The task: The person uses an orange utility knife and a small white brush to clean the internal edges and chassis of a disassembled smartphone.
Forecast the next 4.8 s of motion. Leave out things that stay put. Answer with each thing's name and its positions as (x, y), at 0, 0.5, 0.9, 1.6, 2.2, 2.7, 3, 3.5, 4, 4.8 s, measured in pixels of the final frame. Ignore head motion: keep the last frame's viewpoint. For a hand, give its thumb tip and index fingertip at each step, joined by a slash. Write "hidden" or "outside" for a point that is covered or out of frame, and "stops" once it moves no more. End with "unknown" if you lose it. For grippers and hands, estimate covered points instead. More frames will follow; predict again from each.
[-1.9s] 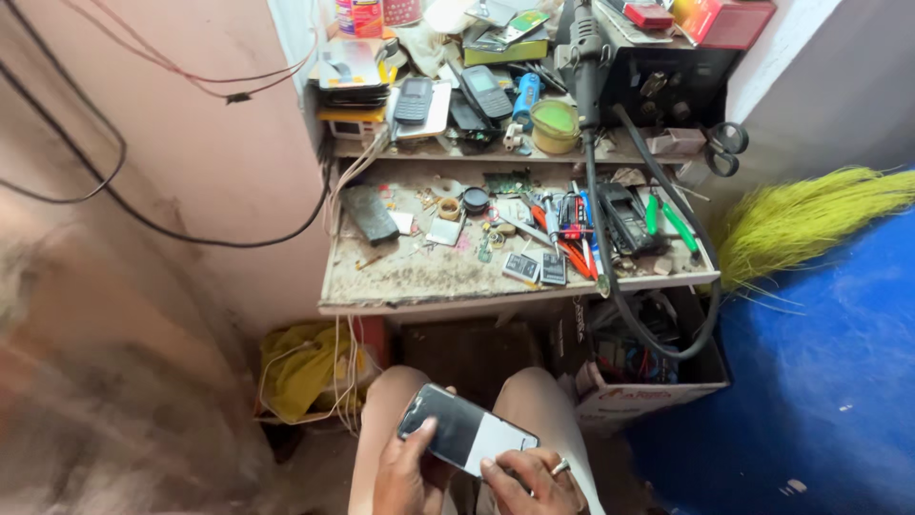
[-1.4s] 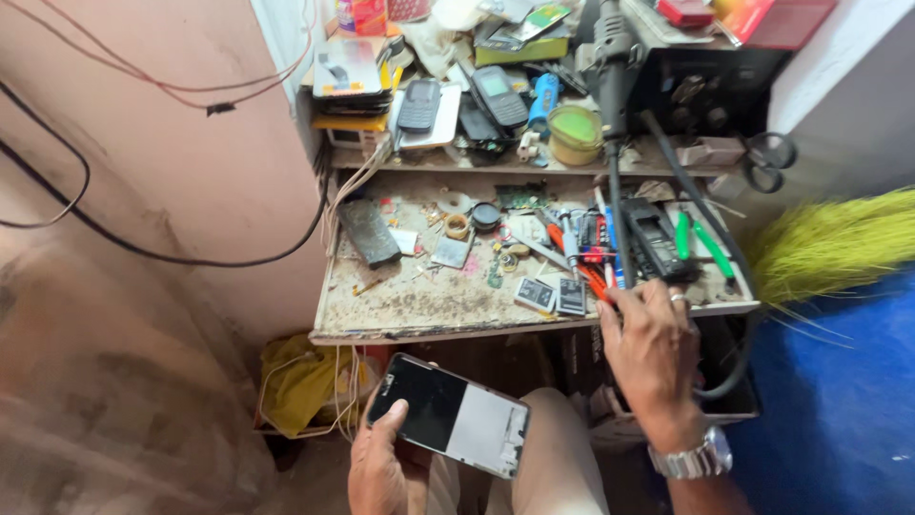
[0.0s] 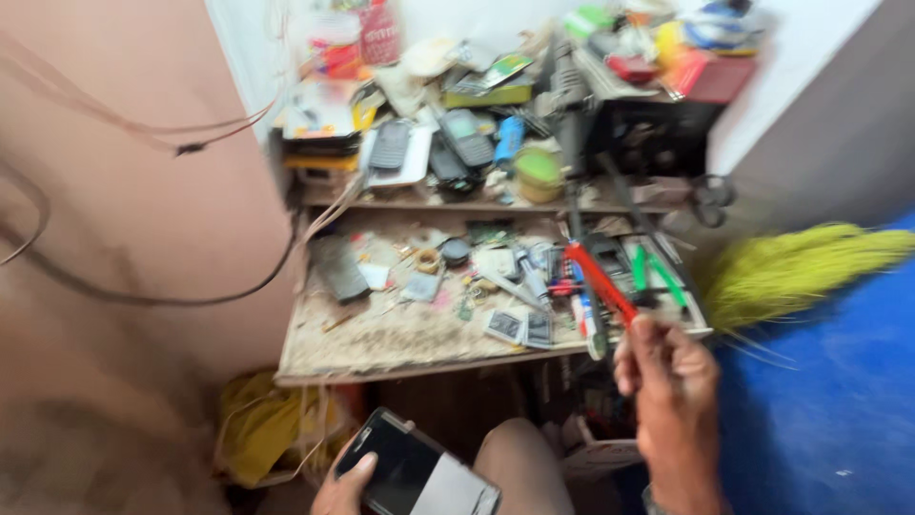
disassembled smartphone chassis: (419, 472) hidden hidden (398, 426) (396, 425) (405, 442) (406, 439) (402, 434) stops
orange utility knife: (605, 286) (643, 480) (624, 454) (523, 431) (514, 429) (478, 422) (465, 400) (446, 410) (443, 415) (438, 415)
left hand: (368, 446)/(377, 415) (691, 424)/(703, 416) (607, 366)/(617, 362) (357, 368)/(373, 355) (356, 364)/(372, 356) (365, 379)/(382, 373) stops
right hand: (639, 328)/(623, 326) outside/(667, 453) (695, 502)/(668, 463) (529, 450)/(515, 397) (524, 440)/(513, 394) (471, 461)/(467, 385) (448, 396)/(439, 366) (421, 399)/(415, 371) (419, 403)/(410, 376) (418, 396)/(413, 369)

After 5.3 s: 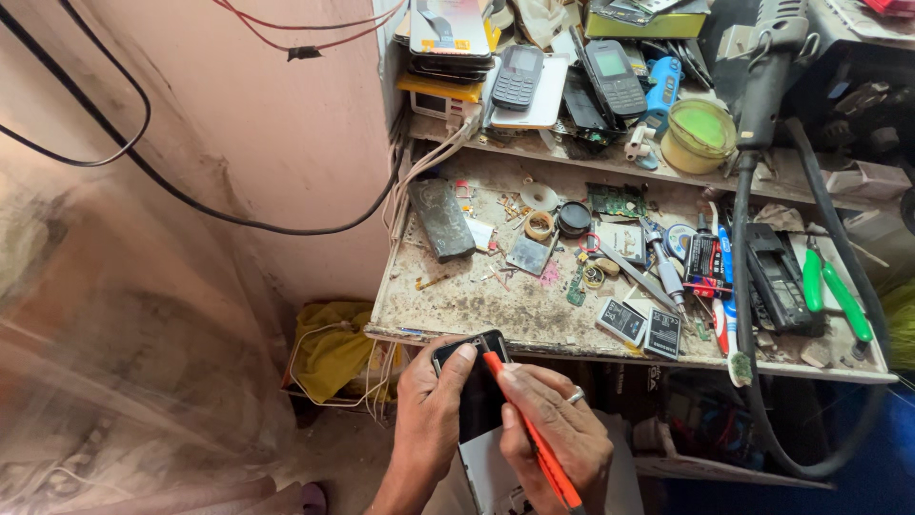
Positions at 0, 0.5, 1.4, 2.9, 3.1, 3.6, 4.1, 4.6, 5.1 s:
disassembled smartphone chassis: (490, 426) (493, 426) (486, 429) (485, 432) (484, 432) (484, 433) (494, 404) (532, 375) (525, 371)
orange utility knife: (533, 431) (546, 427) (530, 434) (536, 432) (533, 429) (532, 431) (549, 437) (520, 428) (507, 423)
left hand: (465, 350)/(480, 348) (465, 353)/(478, 348) (464, 352)/(478, 350) (464, 354)/(478, 349) (465, 354)/(477, 349) (464, 354)/(477, 350) (475, 378)/(475, 348) (478, 377)/(465, 329) (467, 366)/(476, 327)
right hand: (513, 404)/(513, 374) (522, 396)/(524, 367) (508, 406)/(508, 376) (522, 398)/(525, 367) (519, 400)/(521, 370) (518, 399)/(525, 370) (523, 402)/(527, 369) (496, 400)/(501, 367) (482, 395)/(480, 361)

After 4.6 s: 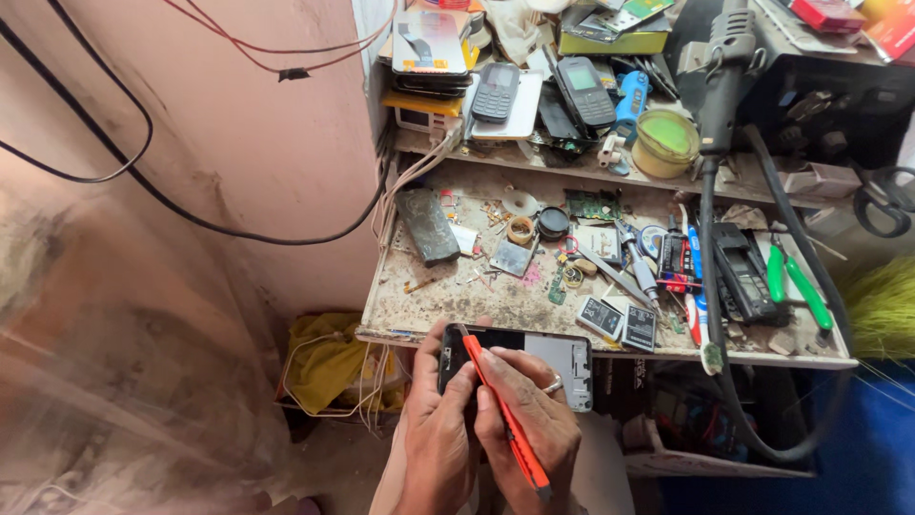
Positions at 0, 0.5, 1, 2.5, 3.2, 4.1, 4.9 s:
disassembled smartphone chassis: (518, 366) (511, 362) (511, 361) (502, 348) stops
orange utility knife: (506, 412) (494, 408) (493, 404) (506, 395) (565, 389) (591, 384) (603, 382)
left hand: (467, 370)/(454, 326) (456, 360)/(464, 323) (459, 360)/(461, 321) (447, 355)/(446, 313) stops
right hand: (483, 388)/(486, 356) (470, 384)/(467, 352) (472, 379)/(473, 351) (485, 371)/(487, 342) (544, 364)/(549, 338) (577, 355)/(582, 330) (589, 354)/(594, 327)

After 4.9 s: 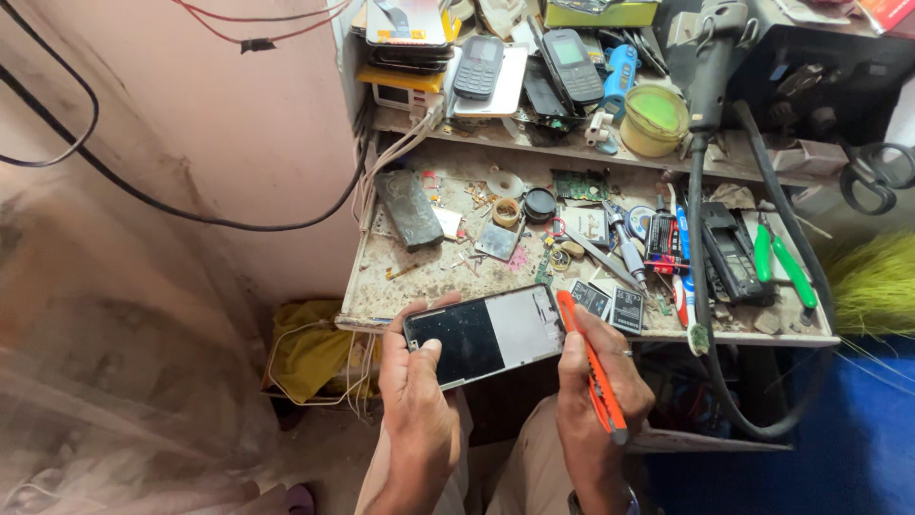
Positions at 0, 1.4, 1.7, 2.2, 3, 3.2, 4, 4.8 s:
disassembled smartphone chassis: (486, 336) hidden (463, 345) (495, 346) (485, 353) (480, 356) (478, 353) (471, 355)
orange utility knife: (590, 365) (555, 384) (463, 360) (523, 409) (485, 420) (496, 406) (508, 395) (566, 364)
right hand: (576, 337)/(581, 309) (616, 456)/(614, 430) (576, 437)/(576, 418) (516, 398)/(512, 371) (471, 416)/(466, 387) (485, 398)/(476, 375) (504, 382)/(501, 360) (557, 354)/(560, 336)

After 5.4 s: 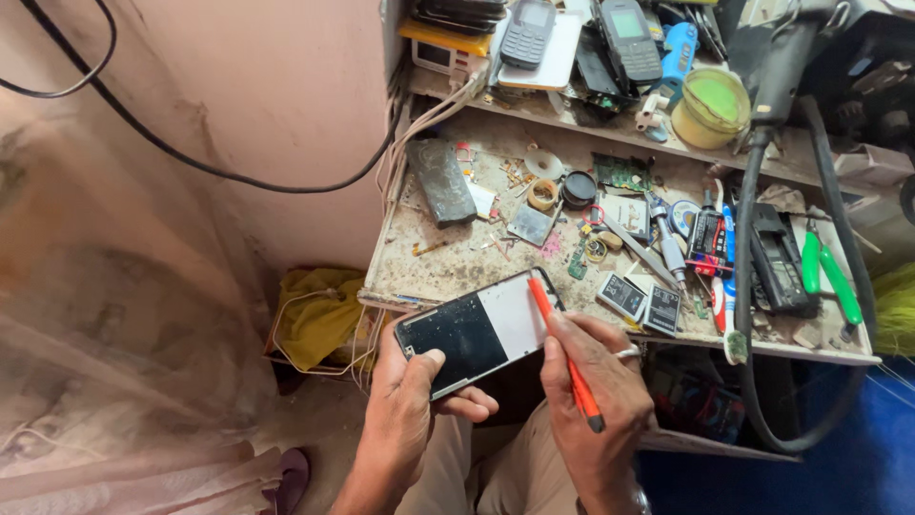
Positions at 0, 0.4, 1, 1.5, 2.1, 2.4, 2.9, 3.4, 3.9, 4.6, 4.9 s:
disassembled smartphone chassis: (483, 335) (480, 338) (483, 333) (490, 338) (499, 332) (502, 331) (497, 335) (499, 332) (497, 334) (500, 337) (491, 343)
orange utility knife: (565, 353) (575, 352) (532, 373) (558, 382) (477, 401) (479, 400) (505, 391) (472, 402) (487, 399) (504, 388) (556, 383)
left hand: (431, 355)/(433, 319) (429, 355)/(433, 320) (430, 355)/(431, 321) (434, 354)/(440, 324) (436, 352)/(446, 326) (437, 356)/(446, 331) (438, 354)/(445, 325) (434, 357)/(445, 328) (440, 354)/(447, 329) (446, 359)/(451, 329) (437, 364)/(443, 327)
right hand: (560, 342)/(565, 320) (546, 344)/(551, 321) (508, 356)/(510, 330) (539, 369)/(540, 344) (462, 390)/(462, 360) (464, 389)/(466, 361) (492, 374)/(490, 351) (460, 391)/(461, 362) (476, 378)/(473, 356) (480, 377)/(478, 350) (542, 378)/(544, 342)

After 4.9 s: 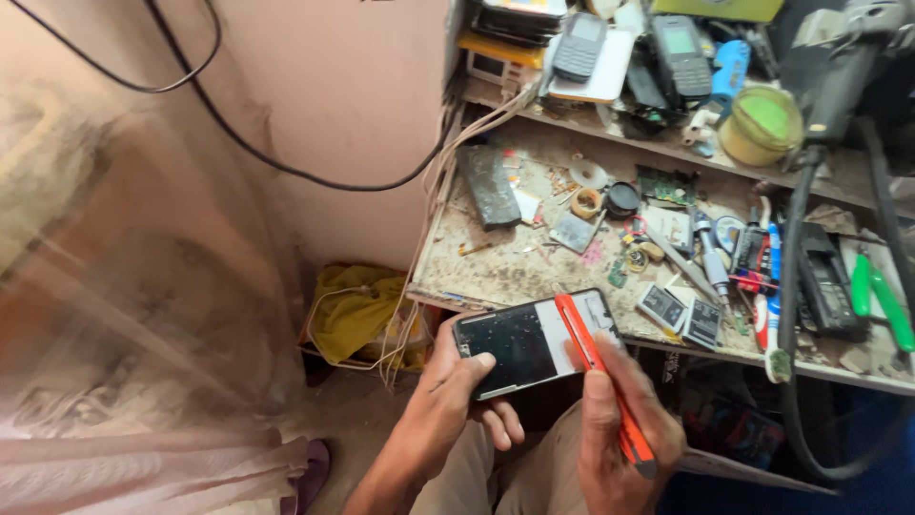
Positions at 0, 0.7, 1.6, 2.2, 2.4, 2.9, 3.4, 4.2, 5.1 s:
disassembled smartphone chassis: (536, 343) (536, 401) (521, 397) stops
orange utility knife: (603, 383) (589, 404) (562, 384) (566, 383) (564, 381) (564, 383) (574, 373) (567, 382) (571, 385)
left hand: (484, 360)/(488, 326) (496, 350)/(519, 345) (493, 332)/(509, 343) (493, 332)/(510, 339) stops
right hand: (590, 377)/(592, 344) (572, 400)/(574, 360) (537, 373)/(536, 338) (542, 369)/(539, 335) (546, 365)/(543, 332) (543, 370)/(539, 336) (550, 364)/(547, 330) (547, 367)/(542, 334) (553, 363)/(556, 331)

